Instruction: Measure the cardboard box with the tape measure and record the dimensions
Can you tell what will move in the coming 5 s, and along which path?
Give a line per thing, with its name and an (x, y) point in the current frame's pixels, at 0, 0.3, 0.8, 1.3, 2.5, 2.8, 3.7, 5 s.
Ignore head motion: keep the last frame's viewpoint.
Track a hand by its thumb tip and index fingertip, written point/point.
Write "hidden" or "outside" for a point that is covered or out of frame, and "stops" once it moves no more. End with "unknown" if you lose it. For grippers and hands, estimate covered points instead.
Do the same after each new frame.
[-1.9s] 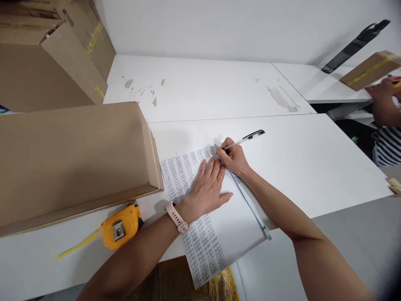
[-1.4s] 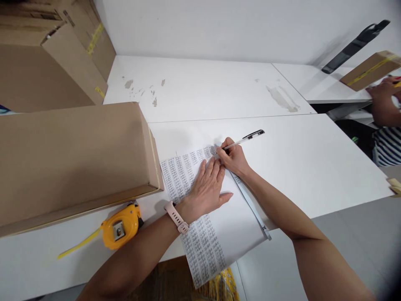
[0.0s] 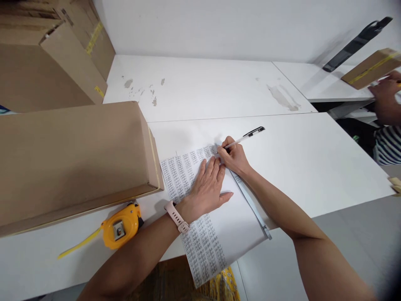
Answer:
black and white pen: (242, 138) (243, 139) (244, 138) (243, 138) (245, 140) (244, 139) (252, 151) (237, 150)
yellow tape measure: (121, 227) (121, 227) (121, 227) (121, 227) (121, 227) (121, 227) (121, 227) (128, 219)
right hand: (219, 149)/(224, 151) (219, 148)/(224, 150) (220, 148)/(226, 150) (220, 148)/(226, 150) (221, 147)/(226, 150) (221, 147)/(226, 151) (232, 138)/(230, 138) (253, 145)/(252, 140)

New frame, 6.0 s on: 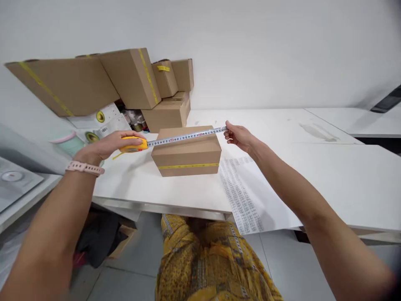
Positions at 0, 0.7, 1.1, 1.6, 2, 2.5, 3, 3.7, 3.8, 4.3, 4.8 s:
yellow tape measure: (134, 145) (142, 141) (142, 141) (140, 141) (141, 141) (142, 141) (142, 141) (141, 142) (140, 142) (137, 142) (126, 150)
left hand: (146, 144)/(147, 143) (150, 135)/(152, 140) (150, 136)/(151, 141) (150, 135)/(151, 141) (152, 135)/(151, 141) (152, 136)/(152, 141) (152, 135)/(153, 141) (149, 136)/(150, 141) (149, 136)/(151, 141) (145, 135)/(149, 142) (138, 145)/(142, 147)
right hand: (224, 121)/(226, 132) (208, 133)/(215, 138) (206, 134)/(212, 136) (208, 129)/(211, 137) (208, 130)/(213, 137) (207, 130)/(212, 138) (207, 133)/(213, 136) (207, 135)/(213, 139) stops

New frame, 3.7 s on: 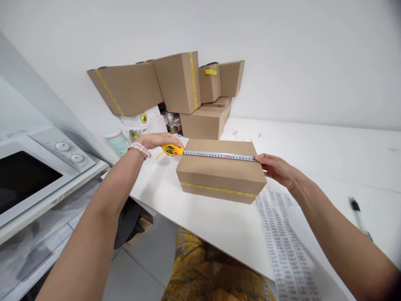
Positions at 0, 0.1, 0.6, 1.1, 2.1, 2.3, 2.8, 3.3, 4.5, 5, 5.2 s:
yellow tape measure: (173, 150) (173, 149) (169, 149) (158, 157) (236, 238) (235, 235) (167, 215) (175, 178) (240, 256) stops
long cardboard box with yellow tape: (221, 170) (221, 170) (221, 170) (221, 170) (221, 170) (221, 170) (221, 170) (230, 165) (228, 160) stops
left hand: (182, 145)/(183, 150) (183, 146)/(183, 150) (178, 144)/(181, 150) (169, 157)/(173, 157) (239, 206)/(249, 213) (239, 203)/(248, 215) (167, 204)/(168, 197) (175, 165)/(180, 167) (247, 238)/(247, 235) (249, 239)/(248, 235) (248, 243)/(249, 238)
right hand: (254, 157)/(261, 163) (253, 157)/(259, 162) (250, 157)/(258, 159) (250, 156)/(259, 162) (227, 142)/(230, 147) (227, 142)/(230, 147) (276, 161)/(261, 158) (267, 140)/(267, 148) (255, 140)/(240, 134) (256, 140)/(241, 134) (259, 139)/(242, 134)

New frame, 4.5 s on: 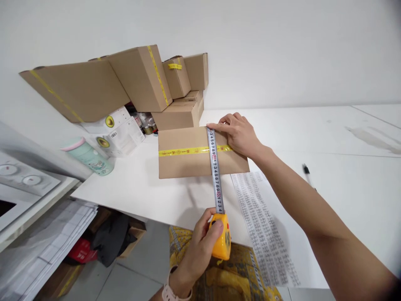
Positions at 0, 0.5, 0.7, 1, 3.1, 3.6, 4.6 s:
black and white pen: (310, 179) (310, 179) (310, 179) (310, 179) (335, 161) (316, 178) (323, 172)
yellow tape measure: (221, 237) (222, 237) (221, 238) (222, 260) (185, 148) (189, 147) (189, 147)
long cardboard box with yellow tape: (203, 152) (203, 153) (203, 153) (204, 165) (194, 155) stops
left hand: (220, 219)/(224, 217) (223, 219)/(225, 216) (222, 223)/(226, 219) (221, 256)/(225, 233) (223, 171)/(234, 158) (302, 226)/(294, 193) (303, 224)/(296, 195)
right hand: (220, 130)/(207, 127) (221, 129)/(207, 126) (222, 128)/(209, 126) (219, 146)/(218, 135) (331, 165)/(333, 161) (290, 166)/(286, 170) (290, 172)/(298, 176)

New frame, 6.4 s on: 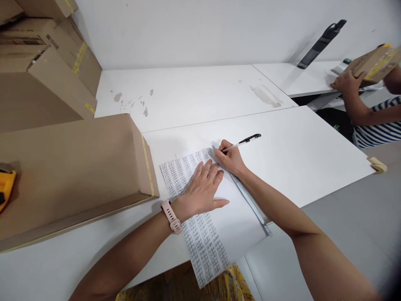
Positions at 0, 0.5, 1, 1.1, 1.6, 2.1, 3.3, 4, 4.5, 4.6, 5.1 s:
black and white pen: (238, 144) (241, 147) (236, 142) (236, 142) (237, 141) (236, 141) (237, 141) (236, 141) (252, 144) (239, 151) (230, 152)
right hand: (215, 151)/(222, 154) (215, 148)/(221, 149) (216, 152)/(221, 153) (216, 151)/(221, 153) (217, 151)/(221, 153) (217, 151)/(221, 152) (218, 151)/(222, 152) (218, 151)/(222, 152) (225, 141)/(225, 143) (230, 139)/(223, 139) (234, 139)/(226, 133)

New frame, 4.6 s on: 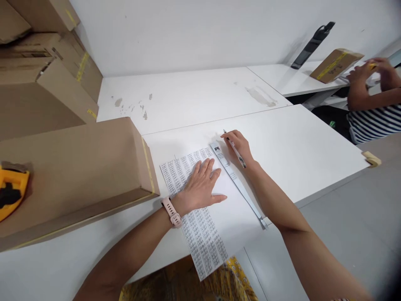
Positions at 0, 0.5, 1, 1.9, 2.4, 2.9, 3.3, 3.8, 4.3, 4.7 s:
yellow tape measure: (11, 190) (11, 190) (11, 177) (91, 275) outside outside (38, 174) (38, 160) (33, 163) (25, 163)
long cardboard box with yellow tape: (76, 177) (76, 177) (76, 177) (76, 177) (76, 177) (97, 179) (150, 163) (150, 163) (149, 165) (141, 168)
left hand: (226, 196)/(218, 170) (156, 202)/(161, 172) (29, 207)/(33, 170) outside outside unknown
right hand: (226, 138)/(220, 138) (230, 138)/(223, 133) (239, 145)/(236, 141) outside/(181, 297) (132, 138)/(149, 150) (132, 142)/(145, 154) (180, 131)/(181, 140) (184, 132)/(185, 141) (183, 132)/(185, 141) (181, 135)/(193, 148)

